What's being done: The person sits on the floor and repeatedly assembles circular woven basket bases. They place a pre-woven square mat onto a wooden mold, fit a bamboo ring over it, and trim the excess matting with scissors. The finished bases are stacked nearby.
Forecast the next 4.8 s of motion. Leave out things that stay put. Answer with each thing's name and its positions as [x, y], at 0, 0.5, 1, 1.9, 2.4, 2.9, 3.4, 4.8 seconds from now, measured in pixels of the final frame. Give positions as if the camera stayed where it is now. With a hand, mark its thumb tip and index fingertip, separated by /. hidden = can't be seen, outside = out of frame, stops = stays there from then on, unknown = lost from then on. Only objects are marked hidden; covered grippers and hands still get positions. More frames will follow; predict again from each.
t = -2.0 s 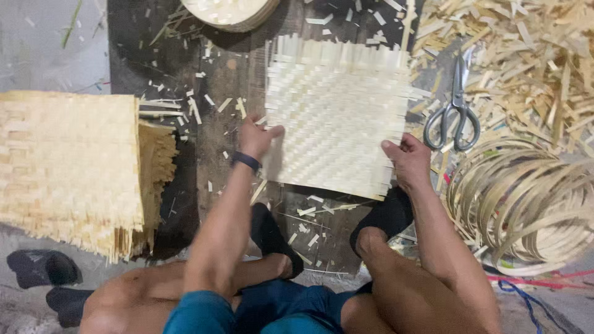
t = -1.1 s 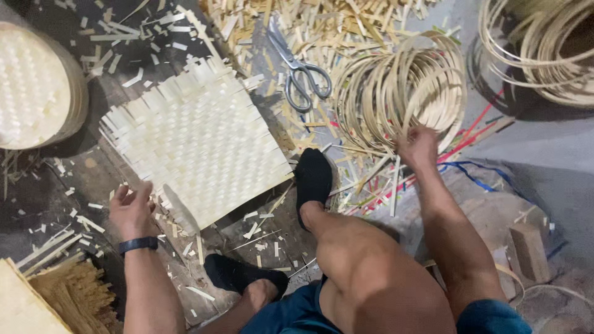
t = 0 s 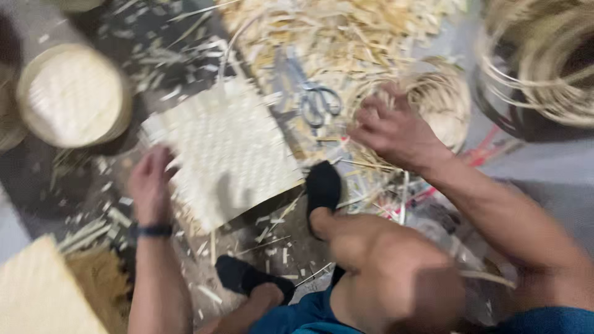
bamboo ring: [295, 74] [233, 136] [250, 171] [226, 166] [211, 134] [225, 162] [243, 191] [226, 149]
left hand: [160, 151]/[166, 147] [146, 154]/[165, 146] [172, 155]/[187, 178] [141, 150]/[145, 171] [138, 173]/[158, 187] [148, 174]/[165, 186] [174, 176]/[178, 197] [187, 178]/[181, 168]
right hand: [369, 136]/[355, 127] [288, 101]/[279, 59] [198, 133]/[250, 125] [253, 98]/[279, 112] [277, 83]/[286, 111] [255, 89]/[249, 110] [221, 132]/[254, 136] [266, 128]/[264, 117]

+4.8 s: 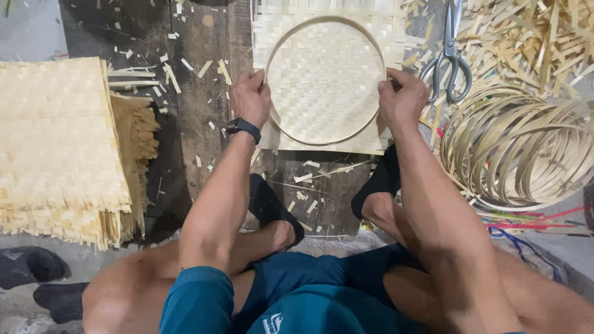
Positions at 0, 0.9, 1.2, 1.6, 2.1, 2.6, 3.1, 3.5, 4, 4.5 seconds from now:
pale woven bamboo mat: [327, 78] [327, 78] [327, 78] [327, 78] [334, 63] [328, 69] [325, 75] [327, 83] [318, 89] [320, 99]
bamboo ring: [325, 81] [329, 85] [328, 84] [326, 86] [331, 76] [330, 74] [326, 80] [328, 87] [326, 87] [323, 98]
left hand: [265, 87]/[264, 72] [270, 90]/[264, 80] [269, 88]/[266, 78] [270, 92]/[263, 83] [321, 21]/[320, 20] [326, 6]/[320, 15] [322, 17]/[308, 29] [320, 25]/[309, 35] [265, 66]/[260, 73] [266, 73]/[258, 77]
right hand: [384, 84]/[388, 71] [387, 90]/[390, 81] [386, 88]/[390, 81] [377, 82]/[385, 68] [301, 141]/[299, 103] [346, 12]/[345, 11] [366, 18]/[361, 47] [365, 29]/[365, 57] [274, 51]/[298, 50] [309, 8]/outside

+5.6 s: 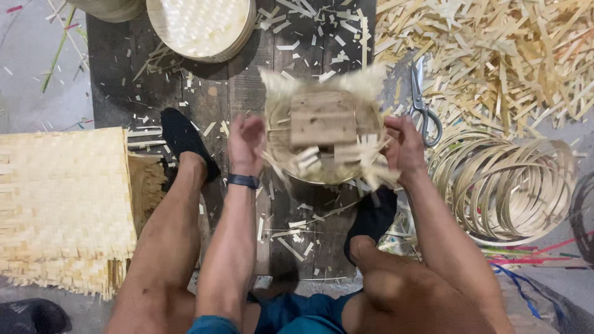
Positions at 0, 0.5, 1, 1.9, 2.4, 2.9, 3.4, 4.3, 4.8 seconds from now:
pale woven bamboo mat: [325, 125] [327, 143] [333, 144] [322, 139] [321, 143] [322, 153] [326, 155] [321, 152] [322, 151]
bamboo ring: [325, 135] [328, 144] [333, 149] [318, 142] [320, 145] [323, 152] stops
round wooden mold: [324, 125] [327, 144] [332, 149] [319, 141] [320, 145] [323, 152] stops
metal scissors: [420, 106] [420, 106] [420, 106] [389, 149] [370, 129] [375, 137] [375, 128] [375, 131] [369, 125]
left hand: [237, 122]/[250, 120] [263, 132]/[260, 129] [285, 124]/[272, 116] [347, 150]/[303, 119] [346, 163]/[314, 120] [344, 176]/[325, 126] [332, 185]/[340, 133] [348, 161]/[315, 126] [351, 178]/[334, 128]
right hand: [406, 118]/[385, 125] [314, 183]/[306, 120] [311, 174]/[314, 126] [388, 164]/[403, 153] [381, 145]/[399, 138] [381, 146]/[399, 140] [394, 139]/[403, 132] [391, 148]/[399, 133] [379, 140]/[395, 127]

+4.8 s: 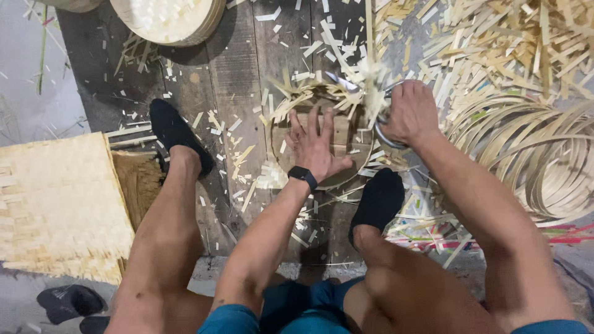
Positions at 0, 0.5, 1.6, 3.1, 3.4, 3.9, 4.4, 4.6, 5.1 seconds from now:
bamboo ring: [321, 137] [318, 142] [322, 144] [320, 144] [321, 145] [321, 147] stops
round wooden mold: [322, 137] [320, 142] [322, 144] [320, 144] [321, 145] [321, 147] stops
metal scissors: [373, 100] [372, 105] [365, 101] [372, 107] [372, 106] [416, 83] [462, 60] stops
left hand: [353, 163]/[330, 109] [335, 173]/[340, 120] [345, 174]/[337, 119] [346, 172]/[339, 119] [338, 181]/[348, 131] [332, 183]/[354, 145] [327, 99]/[323, 96] [337, 99]/[335, 96] [291, 92]/[290, 99]
right hand: [386, 116]/[406, 99] [396, 117]/[411, 119] [387, 112]/[405, 106] [403, 113]/[408, 101] [391, 117]/[402, 106] [430, 81]/[435, 72] [394, 130]/[402, 120] [363, 135]/[368, 134] [364, 147]/[379, 146]

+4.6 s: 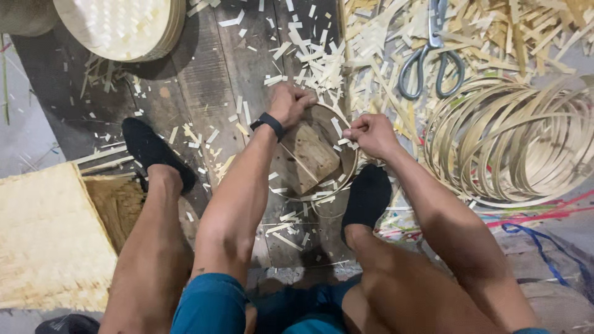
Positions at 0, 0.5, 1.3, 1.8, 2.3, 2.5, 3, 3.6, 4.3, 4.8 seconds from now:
pale woven bamboo mat: hidden hidden hidden hidden [284, 124] [289, 114] [298, 111] [219, 134] [288, 126] [280, 131]
bamboo ring: [308, 151] [306, 152] [303, 135] [300, 124] [289, 124] [293, 113] [302, 110] [219, 134] [288, 126] [280, 131]
round wooden mold: [309, 152] [306, 152] [304, 134] [301, 122] [303, 122] [312, 114] [319, 114] [353, 119] hidden hidden
left hand: [313, 99]/[312, 97] [266, 97]/[267, 103] [273, 174]/[277, 169] [294, 173]/[298, 171] [267, 178]/[254, 150] [271, 153]/[259, 132] [268, 133]/[268, 114] [141, 127]/[163, 140] [225, 101]/[234, 99] [327, 180]/[324, 162]
right hand: [344, 133]/[350, 132] [346, 145]/[361, 142] [341, 159]/[343, 164] [339, 154]/[339, 146] [306, 162]/[354, 94] [295, 152]/[350, 95] [304, 146]/[356, 92] [388, 133]/[356, 111] [332, 167]/[343, 175] [342, 185]/[347, 193]

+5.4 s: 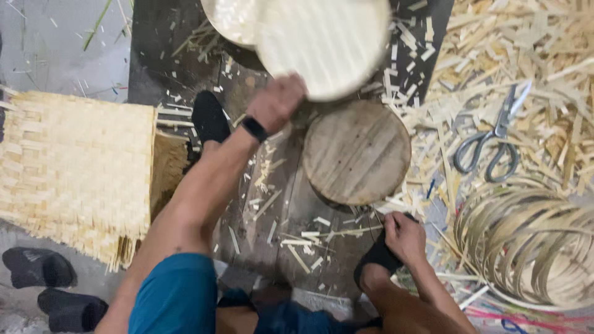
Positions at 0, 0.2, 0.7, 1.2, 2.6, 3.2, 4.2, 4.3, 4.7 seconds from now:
pale woven bamboo mat: [322, 39] outside outside outside stops
bamboo ring: [322, 39] outside outside outside stops
yellowish woven bamboo mat: [76, 162] [76, 162] [76, 162] [76, 162] [212, 117] [367, 144] [372, 141] stops
bamboo ring: hidden hidden hidden hidden hidden hidden [574, 263] outside [519, 259]
left hand: [282, 97]/[300, 81] [258, 45]/[268, 26] [265, 52]/[272, 34] [246, 52]/[251, 22] [260, 176]/[271, 148] [310, 144]/[302, 138] [300, 126]/[284, 113] [302, 115]/[283, 100] [504, 220]/[513, 210]
right hand: [388, 217]/[388, 219] [390, 216]/[389, 217] [389, 214]/[387, 215] [387, 214]/[385, 214] [401, 203]/[389, 198] [412, 174]/[416, 166] outside outside [548, 242]/[558, 238]

